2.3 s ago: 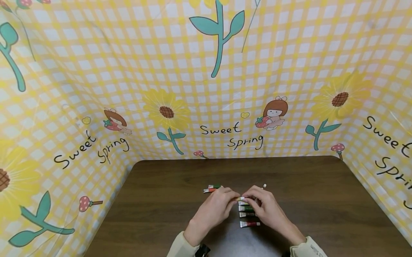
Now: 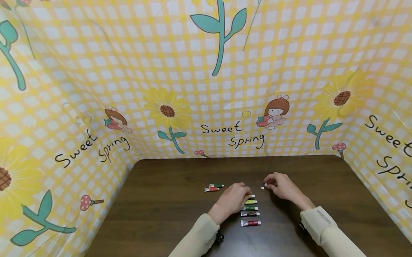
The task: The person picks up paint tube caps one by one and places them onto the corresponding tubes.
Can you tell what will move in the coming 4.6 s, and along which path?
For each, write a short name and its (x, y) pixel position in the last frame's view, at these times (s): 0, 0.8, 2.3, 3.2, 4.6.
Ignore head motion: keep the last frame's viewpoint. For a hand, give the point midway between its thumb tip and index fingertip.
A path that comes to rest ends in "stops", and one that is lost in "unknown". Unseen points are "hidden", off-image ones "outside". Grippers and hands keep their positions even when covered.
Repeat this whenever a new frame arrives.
small white cap: (266, 185) (265, 185) (266, 185) (262, 188) (255, 188)
left hand: (243, 195) (244, 194) (228, 189) (212, 187) (211, 192)
right hand: (258, 184) (257, 184) (257, 184) (253, 188) (245, 187)

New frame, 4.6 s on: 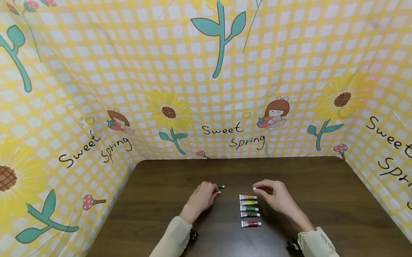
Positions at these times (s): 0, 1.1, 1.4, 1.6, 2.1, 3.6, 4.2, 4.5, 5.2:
orange paint tube: (216, 193) (223, 193) (225, 194) (226, 193) (228, 194) (234, 199) stops
small white cap: (255, 188) (253, 190) (252, 191) (252, 191) (250, 193) (244, 198) stops
left hand: (212, 193) (219, 193) (220, 193) (221, 193) (224, 194) (231, 199) stops
right hand: (246, 188) (243, 191) (243, 191) (244, 191) (242, 192) (236, 197) stops

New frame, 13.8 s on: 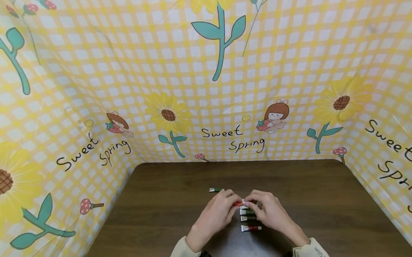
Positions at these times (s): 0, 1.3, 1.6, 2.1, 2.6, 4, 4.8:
orange paint tube: (238, 203) (243, 201) (245, 199) (246, 196) stops
small white cap: (244, 203) (249, 201) (251, 198) (253, 197) stops
left hand: (233, 203) (237, 201) (239, 198) (242, 196) stops
right hand: (236, 203) (249, 200) (253, 198) (255, 194) stops

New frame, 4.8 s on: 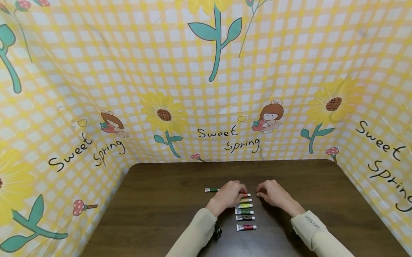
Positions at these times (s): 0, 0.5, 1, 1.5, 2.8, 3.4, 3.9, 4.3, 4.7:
green paint tube: (212, 190) (212, 190) hidden hidden (215, 190) (215, 188) (217, 189) (219, 190) (221, 193)
left hand: (238, 193) (235, 190) (227, 188) (219, 188) (209, 190) (209, 190) (212, 189) (214, 190) (216, 193)
right hand: (250, 193) (250, 193) (249, 192) (248, 192) (247, 190) (247, 190) (245, 190) (243, 190) (240, 191)

